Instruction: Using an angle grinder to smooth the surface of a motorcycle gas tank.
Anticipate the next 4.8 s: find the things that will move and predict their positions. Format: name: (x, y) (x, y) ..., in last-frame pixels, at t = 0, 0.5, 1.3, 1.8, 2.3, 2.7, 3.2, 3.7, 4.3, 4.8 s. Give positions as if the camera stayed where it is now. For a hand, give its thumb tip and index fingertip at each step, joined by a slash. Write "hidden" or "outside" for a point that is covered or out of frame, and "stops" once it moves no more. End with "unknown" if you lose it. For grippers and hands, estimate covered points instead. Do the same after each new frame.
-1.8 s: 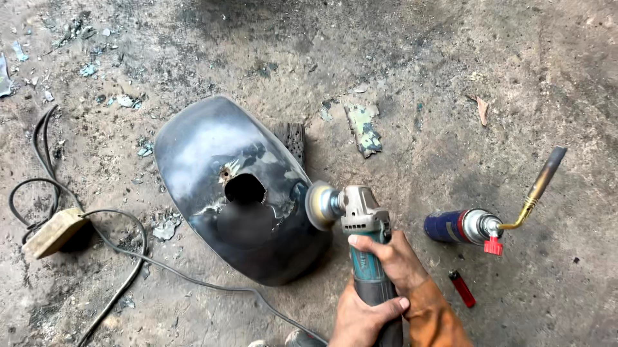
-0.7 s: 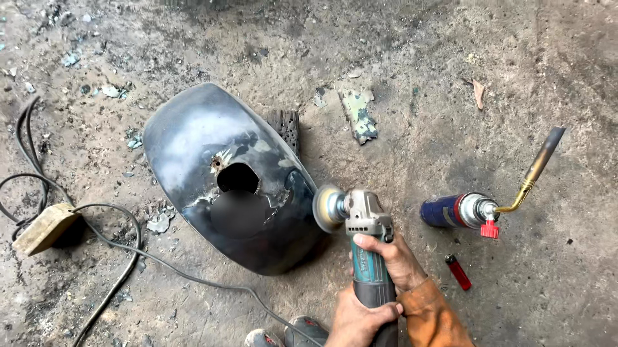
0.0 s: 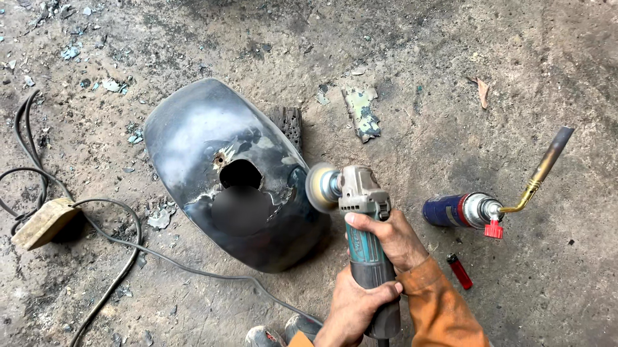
teal and silver angle grinder: (364, 229) (369, 244) (374, 255) (363, 258) (359, 266) (357, 260) (353, 275) (357, 268) (357, 268) (357, 276)
left hand: (400, 285)/(388, 278) (404, 300)/(390, 288) (404, 310)/(391, 293) (389, 318)/(373, 293) (390, 315)/(365, 277) (385, 310)/(354, 267) (376, 327)/(343, 276) (384, 329)/(348, 285) (391, 337)/(367, 307) (389, 336)/(352, 287)
right hand: (349, 217)/(353, 233) (359, 232)/(356, 238) (365, 243)/(362, 254) (354, 251)/(351, 259) (353, 262)/(345, 272) (352, 255)/(344, 273) (345, 262)/(335, 275) (350, 263)/(343, 278) (353, 271)/(347, 287) (353, 272)/(344, 287)

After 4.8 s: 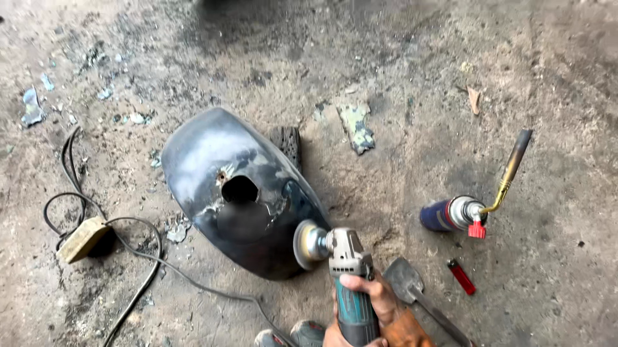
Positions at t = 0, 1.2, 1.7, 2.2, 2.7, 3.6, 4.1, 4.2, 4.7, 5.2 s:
teal and silver angle grinder: (351, 277) (355, 274) (352, 271) (342, 270) (334, 283) (331, 290) (330, 276) (330, 275) (329, 273) (337, 271)
left hand: (381, 333)/(350, 289) (380, 330)/(358, 289) (362, 334)/(337, 303) (357, 328)/(344, 303) (362, 346)/(328, 312) (333, 343)/(320, 323) (355, 333)/(326, 304) (362, 344)/(329, 318) (366, 345)/(334, 316) (374, 334)/(338, 306)
right hand: (343, 272)/(337, 286) (347, 269)/(341, 282) (339, 264)/(345, 274) (323, 261)/(339, 280) (318, 285)/(329, 294) (312, 286)/(316, 286) (313, 275)/(313, 271) (314, 278)/(315, 275) (317, 278)/(317, 277) (321, 267)/(324, 268)

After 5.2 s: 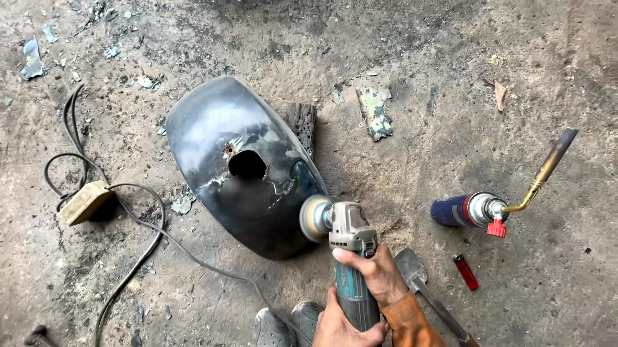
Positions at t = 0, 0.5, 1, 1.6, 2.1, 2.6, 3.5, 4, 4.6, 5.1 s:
teal and silver angle grinder: (351, 257) (351, 252) (352, 251) (339, 268) (338, 268) (344, 273) (343, 273) (344, 270) (344, 271) (347, 268)
left hand: (385, 323)/(347, 292) (382, 324)/(349, 293) (377, 317)/(343, 292) (358, 318)/(325, 291) (370, 323)/(336, 300) (364, 334)/(329, 302) (365, 334)/(330, 305) (363, 319)/(328, 294) (366, 331)/(331, 300) (369, 328)/(336, 297)
right hand: (336, 252)/(338, 254) (338, 252)/(338, 248) (339, 246)/(340, 246) (327, 266)/(327, 266) (325, 267)/(327, 264) (330, 270)/(330, 273) (330, 274)/(335, 279) (333, 266)/(335, 272) (333, 269)/(333, 279) (338, 265)/(335, 276)

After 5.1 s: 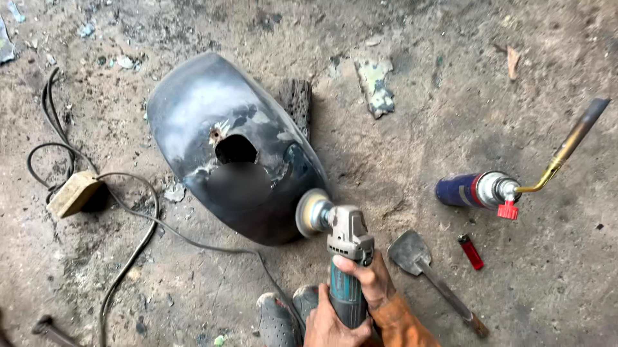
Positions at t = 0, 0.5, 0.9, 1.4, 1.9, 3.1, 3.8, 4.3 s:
teal and silver angle grinder: (347, 260) (347, 262) (349, 260) (353, 257) (352, 254) (338, 250) (342, 231) (347, 232)
left hand: (371, 321)/(336, 290) (372, 325)/(334, 290) (371, 316)/(335, 289) (375, 321)/(336, 290) (358, 298)/(336, 285) (334, 294)/(324, 277) (379, 275)/(333, 248) (367, 270)/(350, 260)
right hand: (337, 260)/(334, 271) (338, 264)/(332, 271) (341, 263)/(336, 271) (343, 258)/(338, 268) (346, 256)/(342, 267) (321, 262)/(321, 250) (325, 234)/(327, 228) (331, 236)/(334, 238)

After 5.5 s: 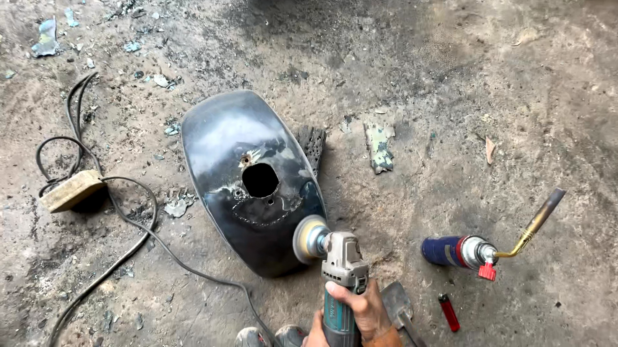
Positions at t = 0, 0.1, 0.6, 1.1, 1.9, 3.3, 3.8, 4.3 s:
teal and silver angle grinder: (342, 281) (341, 277) (338, 280) (342, 280) (348, 274) (321, 279) (315, 267) (314, 265)
left hand: (336, 327)/(328, 320) (349, 322)/(334, 307) (336, 304)/(326, 299) (348, 325)/(332, 311) (360, 331)/(332, 304) unknown
right hand: (331, 285)/(335, 284) (328, 282)/(333, 284) (327, 283)/(324, 283) (330, 281)/(329, 274) (337, 273)/(339, 275) (301, 287)/(309, 288) (299, 278)/(309, 281) (299, 272)/(311, 278)

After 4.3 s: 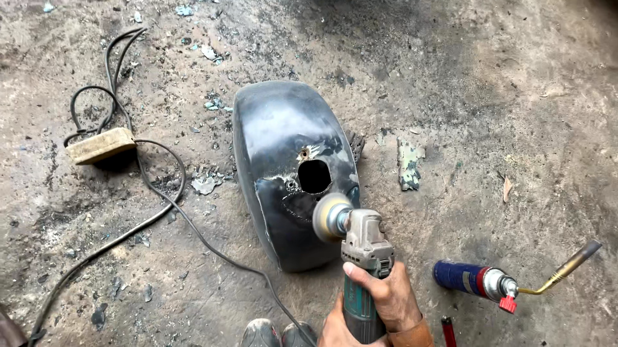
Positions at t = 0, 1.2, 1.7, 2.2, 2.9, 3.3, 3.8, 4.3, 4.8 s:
teal and silver angle grinder: (363, 264) (368, 262) (371, 259) (374, 266) (378, 267) (390, 275) (371, 269) (377, 276) (374, 284)
right hand: (348, 269)/(357, 277) (353, 263)/(355, 265) (357, 256)/(356, 258) (361, 263)/(362, 270) (368, 262)/(367, 264) (376, 273)/(380, 284) (363, 260)/(363, 262) (368, 251)/(366, 251) (367, 275)/(371, 273)

